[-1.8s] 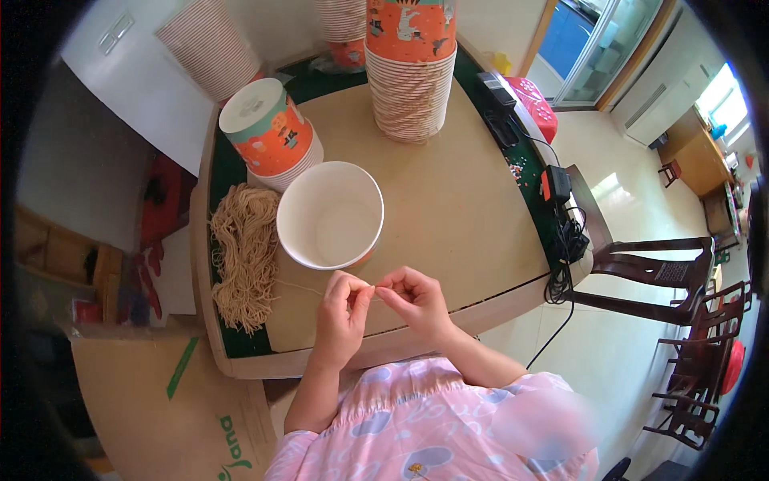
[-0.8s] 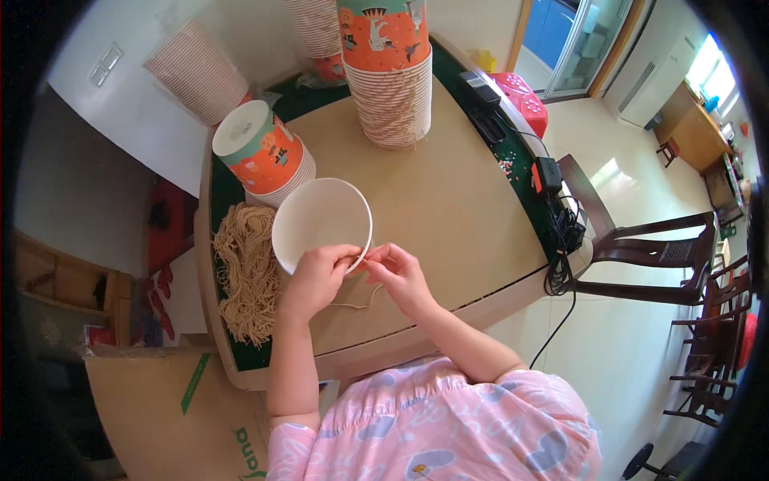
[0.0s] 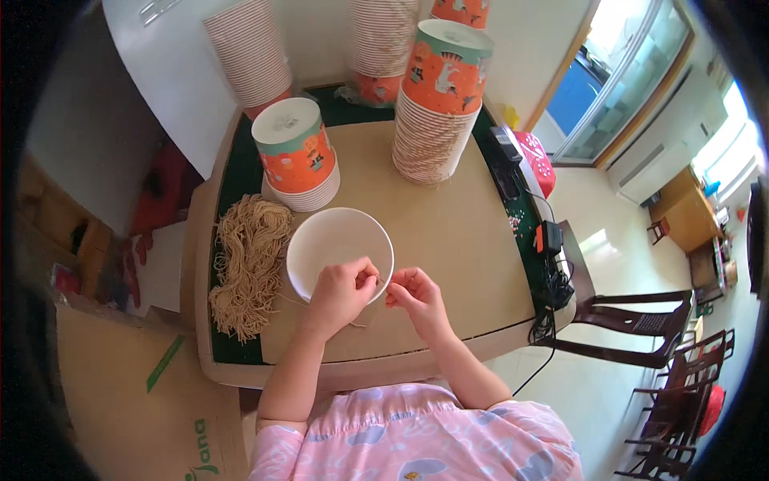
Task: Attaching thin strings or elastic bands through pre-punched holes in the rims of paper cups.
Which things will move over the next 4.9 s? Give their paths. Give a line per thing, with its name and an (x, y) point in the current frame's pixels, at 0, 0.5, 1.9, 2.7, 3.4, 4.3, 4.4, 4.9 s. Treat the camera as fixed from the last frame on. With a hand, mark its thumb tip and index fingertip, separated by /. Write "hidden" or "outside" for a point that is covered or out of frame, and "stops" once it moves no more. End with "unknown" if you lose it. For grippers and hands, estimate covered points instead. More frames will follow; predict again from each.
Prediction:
orange and teal paper cup with white inside: (340, 248) (337, 250) (342, 257) (323, 277) (329, 278) (328, 280) (326, 281) (323, 285)
thin beige string: (364, 315) (379, 295) (358, 309) (391, 283) (388, 293) (383, 300) stops
left hand: (372, 278)/(372, 277) (380, 281)/(376, 280) (392, 272)/(381, 290) (389, 285)/(388, 285) (382, 307)/(383, 305) (377, 306)/(374, 303) stops
right hand: (392, 285)/(391, 282) (391, 287)/(389, 268) (383, 293)/(379, 289) (398, 283)/(398, 280) (394, 290)/(405, 272) (389, 299)/(403, 283) stops

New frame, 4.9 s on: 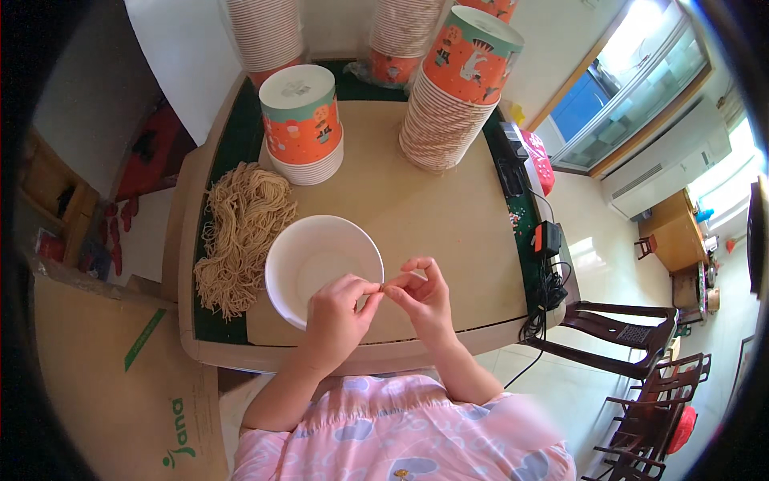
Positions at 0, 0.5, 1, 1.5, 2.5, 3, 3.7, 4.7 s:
orange and teal paper cup with white inside: (323, 265) (323, 264) (321, 264) (320, 269) (313, 272) (328, 254) (333, 261) (381, 272)
thin beige string: (381, 289) (370, 290) (367, 291) (366, 293) (359, 294) (362, 279) (377, 293) (357, 271)
left hand: (378, 296)/(374, 291) (359, 290)/(358, 290) (361, 293)/(358, 283) (360, 299)/(356, 291) (351, 289)/(349, 288) (347, 277)/(346, 269) (371, 293)/(368, 291) (305, 293)/(316, 283)
right hand: (388, 289)/(404, 269) (374, 297)/(374, 285) (373, 295)/(377, 292) (376, 295)/(379, 293) (368, 298)/(371, 294) (377, 293)/(380, 290) (385, 300)/(384, 294) (432, 238)/(431, 234)

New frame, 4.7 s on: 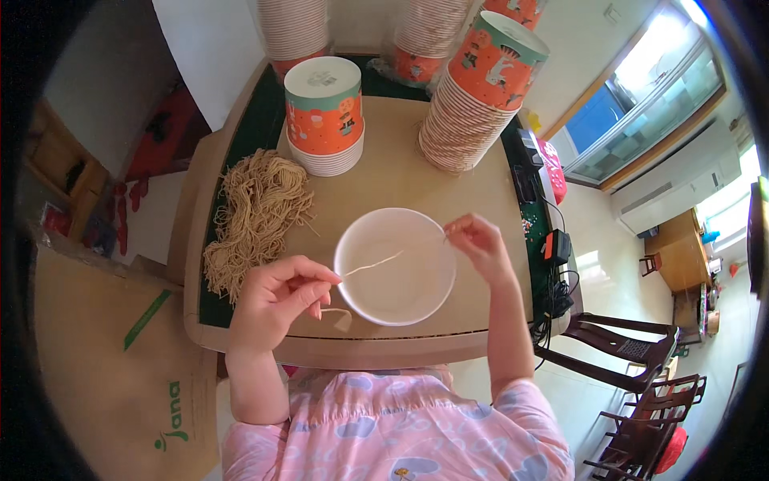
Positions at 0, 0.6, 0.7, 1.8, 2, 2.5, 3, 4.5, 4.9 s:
orange and teal paper cup with white inside: (395, 267) (423, 235) (426, 234) (425, 241) (425, 241) (425, 241) (419, 227) (399, 209) (401, 211)
thin beige string: (373, 265) (395, 269) (402, 274) (410, 278) (412, 289) (408, 284) (399, 322) (378, 228) (375, 224)
left hand: (321, 282)/(333, 273) (379, 317)/(399, 294) (386, 319)/(407, 296) (429, 324)/(435, 307) (452, 341)/(457, 315) (428, 328)/(428, 321) (417, 280)/(424, 264) (412, 256)/(422, 242) (413, 259)/(423, 244)
right hand: (448, 237)/(447, 233) (394, 338)/(383, 323) (388, 347)/(377, 336) (484, 329)/(496, 309) (468, 324)/(484, 303) (431, 323)/(437, 317) (433, 329)/(433, 325) (423, 271)/(427, 268) (430, 270)/(434, 270)

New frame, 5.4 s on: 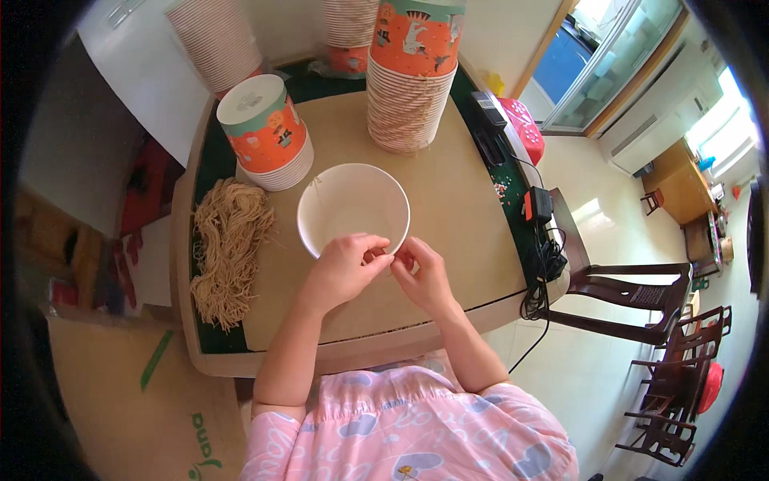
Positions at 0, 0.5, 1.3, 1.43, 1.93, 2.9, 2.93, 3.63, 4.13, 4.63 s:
orange and teal paper cup with white inside: (353, 213) (353, 215) (345, 220) (342, 221) (341, 225) (335, 230) stops
thin beige string: (387, 255) (386, 258) (388, 262) (391, 261) (391, 249) (396, 241) (398, 241) (396, 242) (379, 250) (382, 253)
left hand: (383, 258)/(385, 243) (380, 253)/(383, 240) (385, 251)/(386, 251) (383, 250)/(383, 251) (385, 251)/(383, 247) (392, 250)/(388, 251) (392, 250)/(387, 251) (385, 249)/(382, 247) (373, 228)/(378, 212) (386, 244)/(378, 267)
right hand: (393, 260)/(395, 252) (396, 261)/(398, 261) (398, 256)/(398, 260) (401, 257)/(397, 263) (395, 258)/(394, 249) (416, 234)/(420, 219) (413, 236)/(415, 219) (409, 238)/(415, 240) (387, 261)/(391, 256) (386, 265)/(387, 261)

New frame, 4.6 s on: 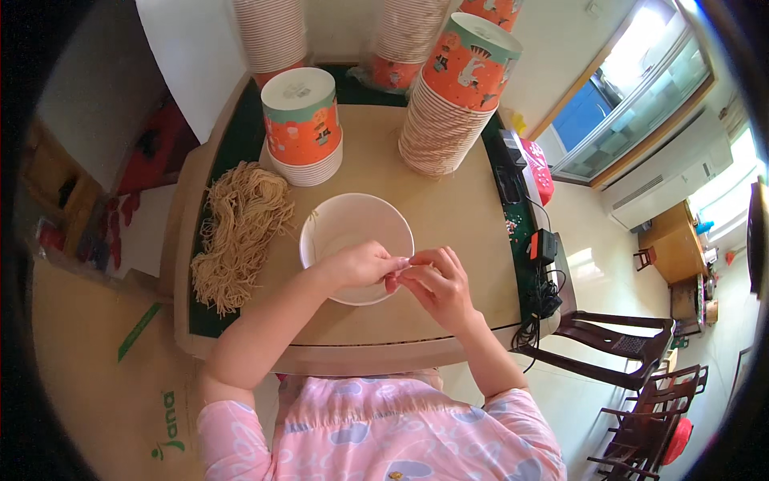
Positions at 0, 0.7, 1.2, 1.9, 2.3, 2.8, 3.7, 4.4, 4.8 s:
orange and teal paper cup with white inside: (357, 240) (350, 245) (343, 246) (362, 256) (366, 253) (364, 249) (366, 245) (358, 249) (352, 252)
thin beige string: (400, 267) (397, 271) (313, 271) (339, 265) (335, 258) (344, 265) (347, 251) (336, 258) (333, 264)
left hand: (404, 259)/(392, 280) (400, 268)/(393, 277) (391, 260)/(393, 266) (396, 273)/(389, 293) (397, 285)/(394, 292) (396, 299)/(397, 296) (389, 296)/(393, 292) (389, 287)/(391, 282) (388, 295)/(390, 289)
right hand: (403, 279)/(407, 275) (395, 278)/(404, 275) (401, 265)/(403, 268) (383, 293)/(391, 292) (386, 299)/(398, 299) (404, 283)/(401, 289) (399, 296)/(397, 287) (403, 287)/(398, 287) (398, 289)/(392, 288)

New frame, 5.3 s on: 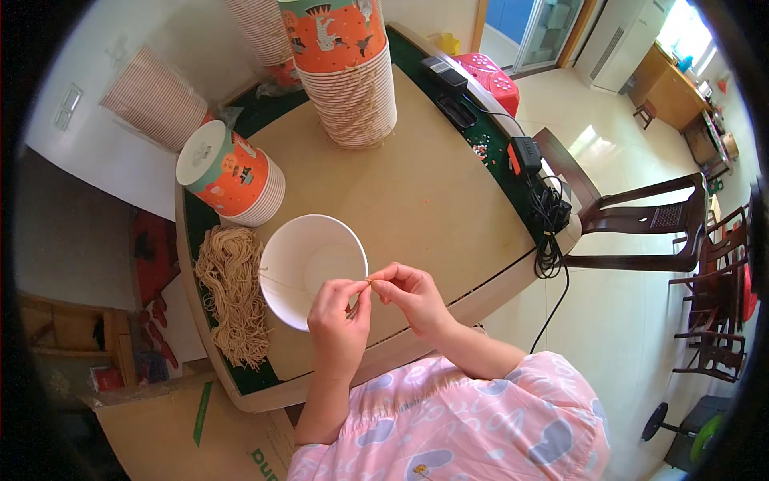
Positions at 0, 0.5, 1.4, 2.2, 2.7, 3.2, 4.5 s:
orange and teal paper cup with white inside: (312, 268) (311, 268) (310, 268) (307, 271) (310, 268) (332, 293) (365, 29)
thin beige string: (300, 290) (299, 288) (295, 285) (307, 291) (346, 275) (294, 253) hidden
left hand: (366, 291)/(362, 287) (342, 289)/(339, 286) (341, 283)/(337, 284) (366, 288)/(372, 293) (342, 292)/(349, 288) (267, 259)/(268, 256) (269, 298)/(250, 284)
right hand: (375, 284)/(370, 283) (368, 289)/(360, 277) (360, 290)/(361, 284) (370, 278)/(369, 273) (386, 259)/(386, 253) (347, 224)/(349, 225) (445, 45)/(444, 32)

